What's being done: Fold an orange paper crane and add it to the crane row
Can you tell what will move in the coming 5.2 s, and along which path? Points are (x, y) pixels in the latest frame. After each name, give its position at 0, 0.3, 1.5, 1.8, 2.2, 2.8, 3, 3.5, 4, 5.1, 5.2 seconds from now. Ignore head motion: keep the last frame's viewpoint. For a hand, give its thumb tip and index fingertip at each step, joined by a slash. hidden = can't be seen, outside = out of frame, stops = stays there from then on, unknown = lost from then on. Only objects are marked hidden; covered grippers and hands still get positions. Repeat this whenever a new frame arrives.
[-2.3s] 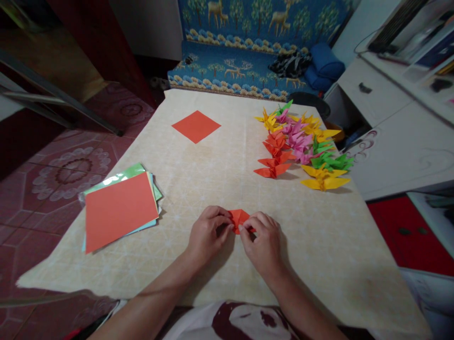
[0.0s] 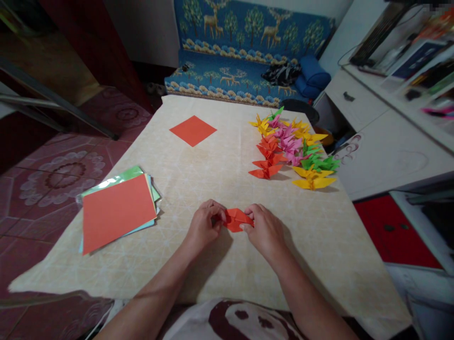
partly folded orange paper crane: (237, 220) (235, 221) (224, 242) (227, 239) (226, 238) (225, 237) (225, 237) (224, 237) (224, 237) (227, 239) (229, 239)
left hand: (217, 222)/(227, 223) (215, 212)/(218, 207) (233, 233)/(235, 228) (226, 243)/(234, 238) (221, 252)/(229, 239) (221, 249)/(225, 245) (219, 246)/(224, 246) (219, 243)/(223, 246) (220, 241)/(222, 245) (216, 249)/(223, 240) (221, 254)/(228, 238)
right hand: (246, 222)/(247, 216) (246, 222)/(249, 225) (242, 245)/(230, 242) (238, 249)/(230, 243) (234, 247)/(228, 242) (233, 242)/(230, 245) (233, 239)/(232, 244) (232, 241)/(233, 245) (235, 237)/(234, 243) (247, 234)/(245, 236) (247, 235)/(246, 238)

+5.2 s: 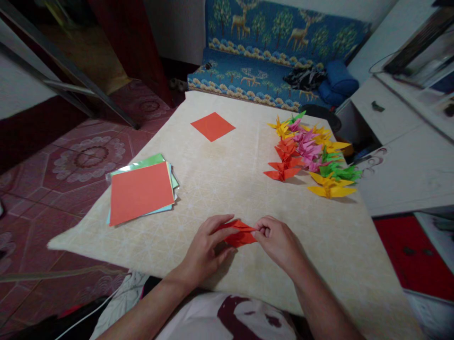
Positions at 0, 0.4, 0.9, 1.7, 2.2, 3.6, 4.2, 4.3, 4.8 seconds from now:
partly folded orange paper crane: (240, 233) (247, 237) (244, 238) (242, 225) (245, 222) (245, 215) (244, 223) stops
left hand: (232, 246)/(240, 231) (235, 247)/(249, 238) (229, 239)/(241, 234) (238, 219)/(240, 219) (242, 228)/(246, 224) (247, 219)/(246, 213) (236, 238)/(247, 230) (236, 244)/(248, 233) (236, 235)/(242, 230)
right hand: (258, 232)/(257, 235) (258, 233)/(263, 242) (249, 250)/(252, 223) (249, 215)/(250, 224) (250, 214)/(253, 221) (249, 214)/(245, 214) (253, 238)/(244, 226) (253, 242)/(244, 228) (247, 236)/(247, 229)

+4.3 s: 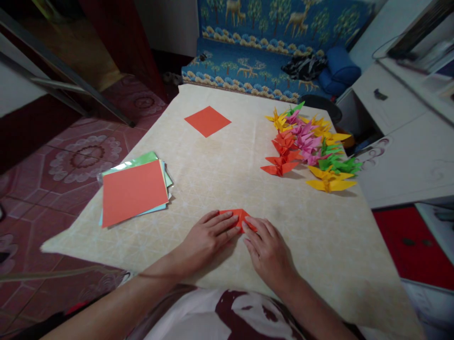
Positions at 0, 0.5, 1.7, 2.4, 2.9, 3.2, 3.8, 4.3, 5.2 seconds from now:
left hand: (232, 242)/(244, 231) (232, 233)/(238, 228) (231, 227)/(238, 225) (231, 223)/(235, 224) (232, 222)/(234, 223) (232, 221)/(233, 223) (232, 221)/(233, 222) (226, 220)/(233, 220) (241, 208)/(231, 195)
right hand: (249, 239)/(240, 225) (243, 233)/(243, 227) (246, 227)/(242, 227) (245, 226)/(245, 229) (248, 226)/(247, 231) (249, 226)/(247, 229) (248, 225)/(246, 229) (252, 226)/(252, 214) (254, 226)/(255, 223)

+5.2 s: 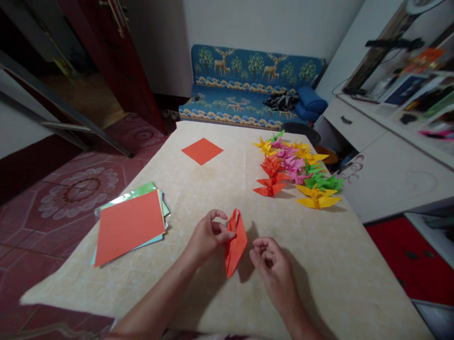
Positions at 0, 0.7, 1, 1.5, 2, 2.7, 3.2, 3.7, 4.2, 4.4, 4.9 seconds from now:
partly folded orange paper crane: (236, 242) (237, 258) (238, 256) (234, 254) stops
left hand: (237, 232)/(226, 220) (233, 256)/(240, 260) (230, 270)/(237, 265) (229, 267)/(233, 266) (228, 265)/(231, 265) (228, 271)/(233, 265) (231, 267)/(233, 264) (228, 264)/(231, 265) stops
right hand: (250, 250)/(252, 247) (245, 265)/(238, 257) (244, 265)/(238, 262) (242, 259)/(240, 264) (243, 260)/(241, 264) (244, 267)/(239, 266) (244, 264)/(238, 262) (245, 260)/(244, 266) stops

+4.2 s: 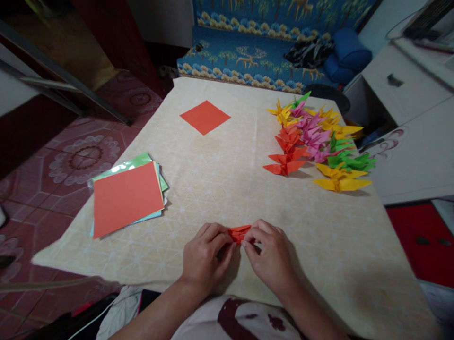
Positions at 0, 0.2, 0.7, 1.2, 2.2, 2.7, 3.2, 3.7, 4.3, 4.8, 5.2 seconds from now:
partly folded orange paper crane: (239, 233) (238, 234) (239, 234) (239, 235) (237, 207) (246, 201) (249, 201) (248, 200) (249, 198) stops
left hand: (232, 244)/(234, 246) (231, 245)/(234, 246) (231, 243)/(234, 245) (227, 243)/(232, 242) (234, 211)/(237, 205) (250, 195)/(246, 192) (250, 199)/(241, 189) (247, 196)/(241, 189) (249, 197)/(243, 190) (249, 198)/(244, 189) (251, 199)/(249, 198)
right hand: (249, 241)/(248, 246) (249, 241)/(247, 247) (250, 239)/(248, 246) (254, 239)/(251, 239) (239, 226)/(239, 226) (254, 198)/(252, 202) (255, 197)/(260, 194) (253, 199)/(254, 194) (255, 200)/(257, 203) stops

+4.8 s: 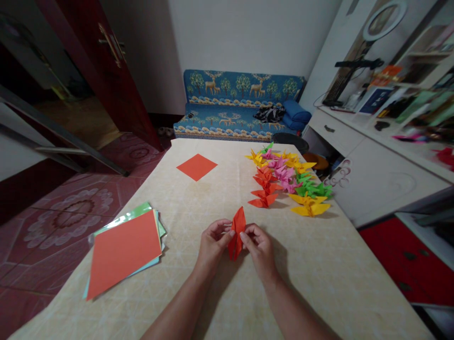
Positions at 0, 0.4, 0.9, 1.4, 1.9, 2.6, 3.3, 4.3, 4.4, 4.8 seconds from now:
partly folded orange paper crane: (237, 232) (238, 231) (240, 228) (240, 223) (244, 224) (243, 230) (239, 237) (241, 246) (241, 247) (241, 243)
left hand: (236, 231)/(232, 224) (239, 232)/(238, 232) (240, 234)/(243, 230) (238, 236)/(245, 227) (242, 239)/(242, 227) (238, 239)/(243, 235) (237, 234)/(236, 237) (238, 234)/(237, 241) (238, 233)/(236, 240) (243, 239)/(241, 248)

